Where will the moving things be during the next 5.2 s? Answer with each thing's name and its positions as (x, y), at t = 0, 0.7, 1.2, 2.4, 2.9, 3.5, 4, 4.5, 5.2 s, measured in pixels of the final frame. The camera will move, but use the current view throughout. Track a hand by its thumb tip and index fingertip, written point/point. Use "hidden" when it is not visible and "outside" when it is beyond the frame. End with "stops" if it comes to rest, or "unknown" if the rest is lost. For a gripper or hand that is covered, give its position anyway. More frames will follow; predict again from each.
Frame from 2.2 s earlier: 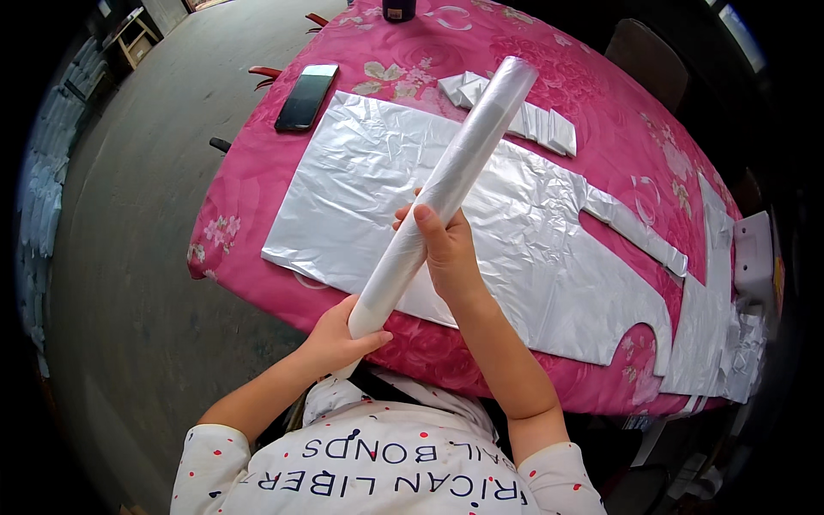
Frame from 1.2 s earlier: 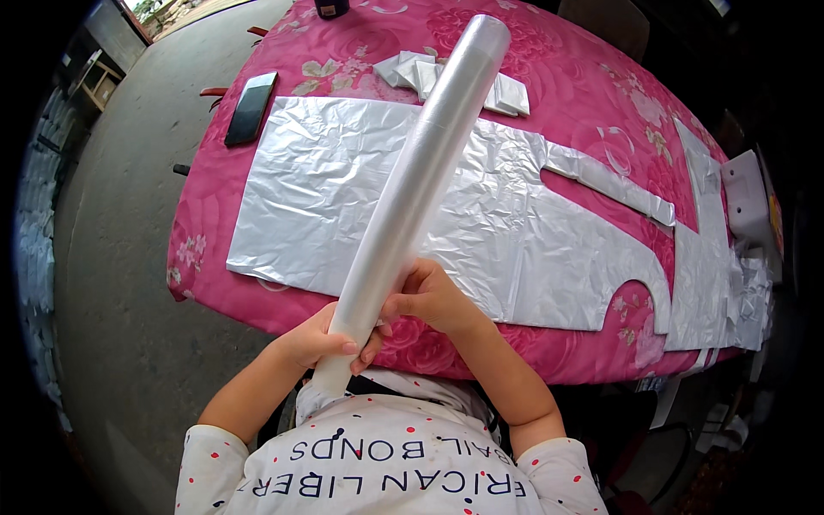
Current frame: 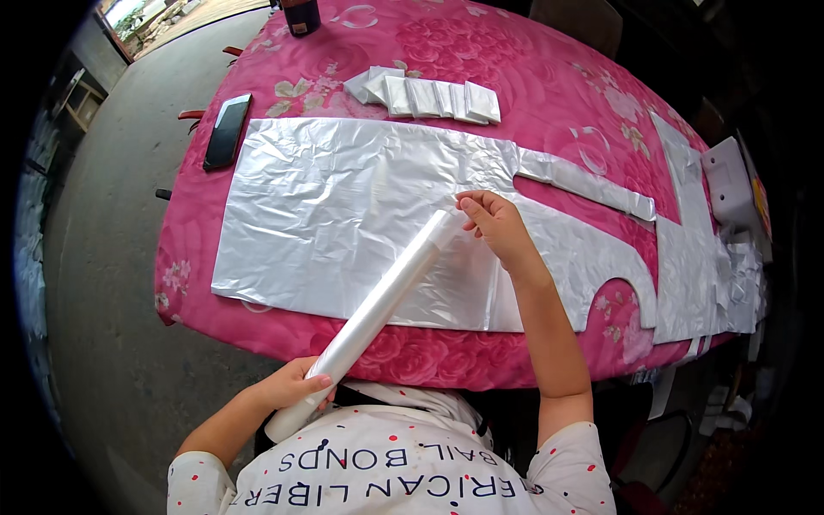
white roller tube: (364, 324) (355, 358) (412, 271) (479, 269) (446, 169) stops
thin white plastic apron: (389, 294) (478, 260) (438, 247) (426, 243) (423, 259) (423, 271) (429, 248) (429, 238) (430, 263)
left hand: (333, 379)/(337, 379) (318, 401)/(326, 388) (396, 295)/(406, 257) (429, 380)/(439, 320) (405, 383)/(431, 345) (394, 352)/(418, 327) (401, 278)/(405, 249) (424, 306)/(420, 255) (406, 310)/(428, 291)
right hand: (462, 200)/(457, 202) (562, 185)/(559, 191) (491, 171)/(489, 176) (515, 297)/(507, 262) (469, 187)/(456, 156) (441, 317)/(421, 294) (440, 277)/(441, 274) (437, 276)/(448, 265) (447, 284)/(434, 272)

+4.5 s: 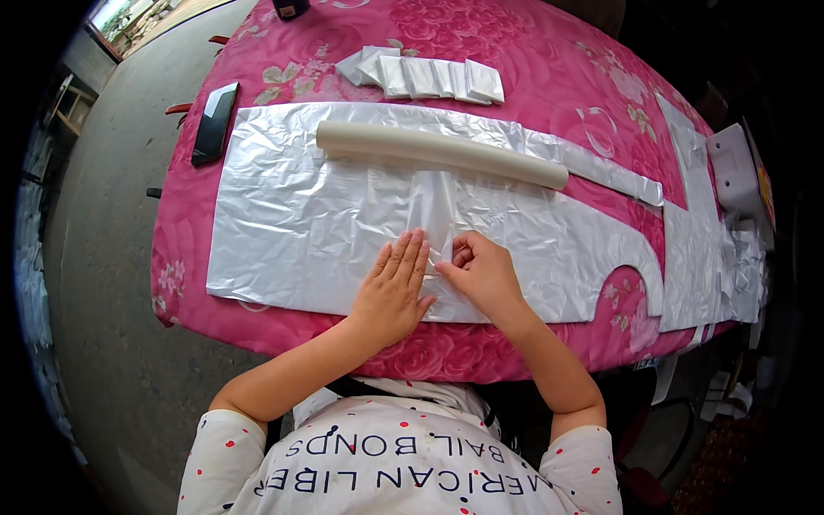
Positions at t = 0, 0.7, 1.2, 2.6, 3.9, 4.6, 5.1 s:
white roller tube: (444, 151) (444, 151) (444, 151) (444, 151) (443, 160) (469, 242) (485, 253)
thin white plastic apron: (433, 225) (434, 252) (435, 245) (355, 299) (501, 90) stops
thin white plastic apron: (466, 212) (466, 212) (466, 212) (466, 212) (466, 212) (466, 212) (544, 234)
left hand: (428, 297)/(424, 244) (410, 303)/(433, 282) (413, 267)/(402, 227) (326, 373)/(338, 371) (365, 342)/(363, 303) (486, 314)/(496, 265) (496, 328)/(510, 282)
right hand: (442, 266)/(453, 254) (453, 274)/(439, 262) (450, 255)/(452, 268) (332, 310)/(331, 263) (489, 173)/(489, 148) (591, 250)/(601, 226) (641, 258)/(646, 258)

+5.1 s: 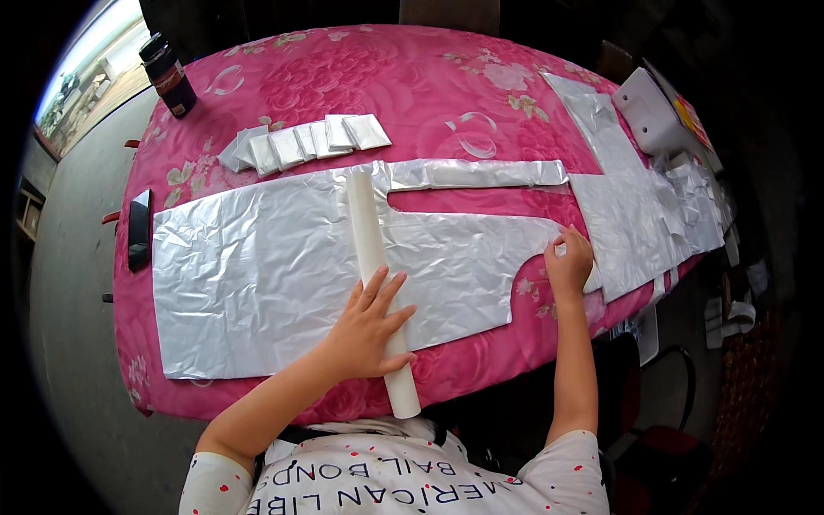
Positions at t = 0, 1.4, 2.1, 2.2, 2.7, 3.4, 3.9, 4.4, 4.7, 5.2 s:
white roller tube: (379, 291) (394, 300) (385, 301) (385, 301) (385, 301) (385, 301) (385, 301) (385, 301) (383, 306) (222, 330)
thin white plastic apron: (399, 264) (357, 257) (358, 256) (358, 255) (338, 255) (300, 268) (355, 253) (357, 255) (342, 254) (222, 291)
left hand: (409, 357)/(410, 311) (371, 316)/(368, 272) (374, 319)/(364, 275) (374, 321)/(363, 275) (373, 320)/(363, 275) (383, 322)/(372, 276) (381, 322)/(370, 275) (381, 320)/(369, 274) (376, 322)/(357, 274) (188, 380)/(179, 350)
right hand: (556, 241)/(562, 239) (400, 408)/(421, 397) (418, 160)/(406, 158) (463, 148)/(452, 142) (458, 82)/(440, 66) (315, 253)/(280, 234) (402, 171)/(408, 138) (536, 192)/(559, 174) (405, 358)/(386, 314) (254, 431)/(217, 398)

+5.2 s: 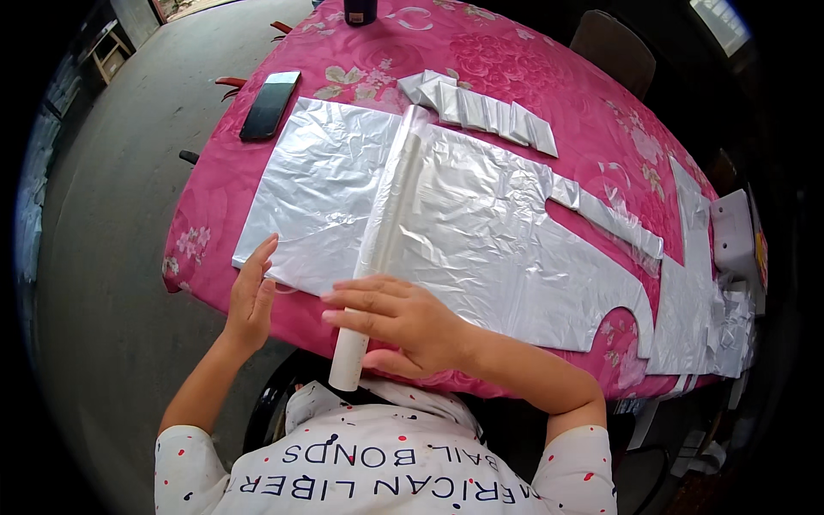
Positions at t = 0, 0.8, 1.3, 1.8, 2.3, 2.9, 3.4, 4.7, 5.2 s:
white roller tube: (376, 245) (282, 215) (363, 206) (393, 214) (419, 225) (377, 317) (377, 329) (471, 255) (582, 248)
thin white plastic apron: (386, 206) (295, 179) (382, 170) (407, 184) (433, 193) (401, 290) (420, 288) (466, 243) (465, 259)
left hand: (272, 278)/(274, 242) (280, 335)/(272, 289) (362, 329)/(359, 314) (366, 356)/(385, 334) (355, 299)/(389, 329) (348, 371)/(345, 375) (348, 377)/(349, 371) (439, 377)/(456, 318) (424, 380)/(457, 323)
right hand: (360, 366)/(326, 314) (256, 218)/(293, 171) (350, 241)/(363, 217) (378, 305)/(368, 265) (367, 327)/(373, 307) (483, 213)/(473, 220) (507, 210)/(504, 218) (503, 238)/(510, 213) (575, 272)/(589, 245)

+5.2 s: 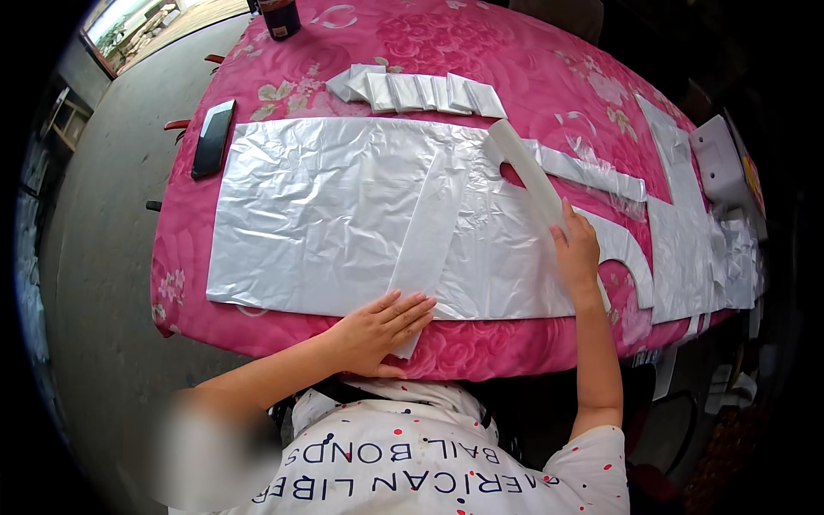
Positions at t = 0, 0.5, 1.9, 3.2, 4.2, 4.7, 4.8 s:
white roller tube: (547, 206) (435, 237) (432, 179) stops
thin white plastic apron: (425, 245) (418, 262) (423, 242) (422, 272) (420, 246) (427, 244) (429, 242)
left hand: (409, 374)/(429, 312) (425, 383)/(440, 337) (403, 289)/(398, 246) (397, 310)/(417, 290) (404, 268)/(397, 225) (449, 299)/(422, 223) (449, 300)/(422, 223)
right hand: (546, 232)/(555, 200) (457, 248)/(438, 226) (437, 262)/(440, 271) (440, 297)/(425, 285) (435, 247)/(441, 264) (436, 260)/(444, 266) (440, 267)/(450, 268)

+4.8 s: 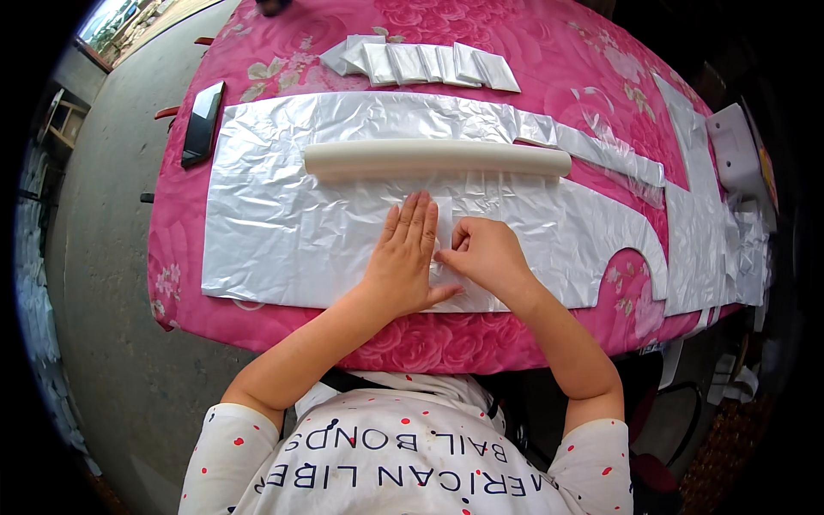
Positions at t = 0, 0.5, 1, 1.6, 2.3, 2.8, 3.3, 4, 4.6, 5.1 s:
white roller tube: (440, 157) (440, 157) (440, 157) (440, 157) (461, 173) (473, 233) (486, 235) stops
thin white plastic apron: (436, 225) (426, 210) (346, 336) (489, 78) (510, 74) stops
thin white plastic apron: (463, 198) (463, 198) (463, 198) (463, 198) (463, 198) (463, 198) (553, 215) (450, 217) (454, 231) (517, 235)
left hand: (458, 287)/(429, 205) (364, 343)/(373, 317) (325, 379)/(329, 376) (338, 365)/(339, 342) (355, 314)/(362, 283) (484, 296)/(494, 234) (493, 299)/(509, 241) (387, 277)/(393, 274) (409, 267)/(420, 275) (306, 236)/(310, 238)
right hand: (449, 253)/(460, 253) (390, 242)/(396, 194) (313, 376)/(292, 346) (499, 76)/(495, 81) (498, 207)/(507, 172) (559, 243)/(563, 214) (650, 244)/(653, 243) (428, 339)/(427, 304) (459, 299)/(464, 292) (682, 290)/(688, 284)

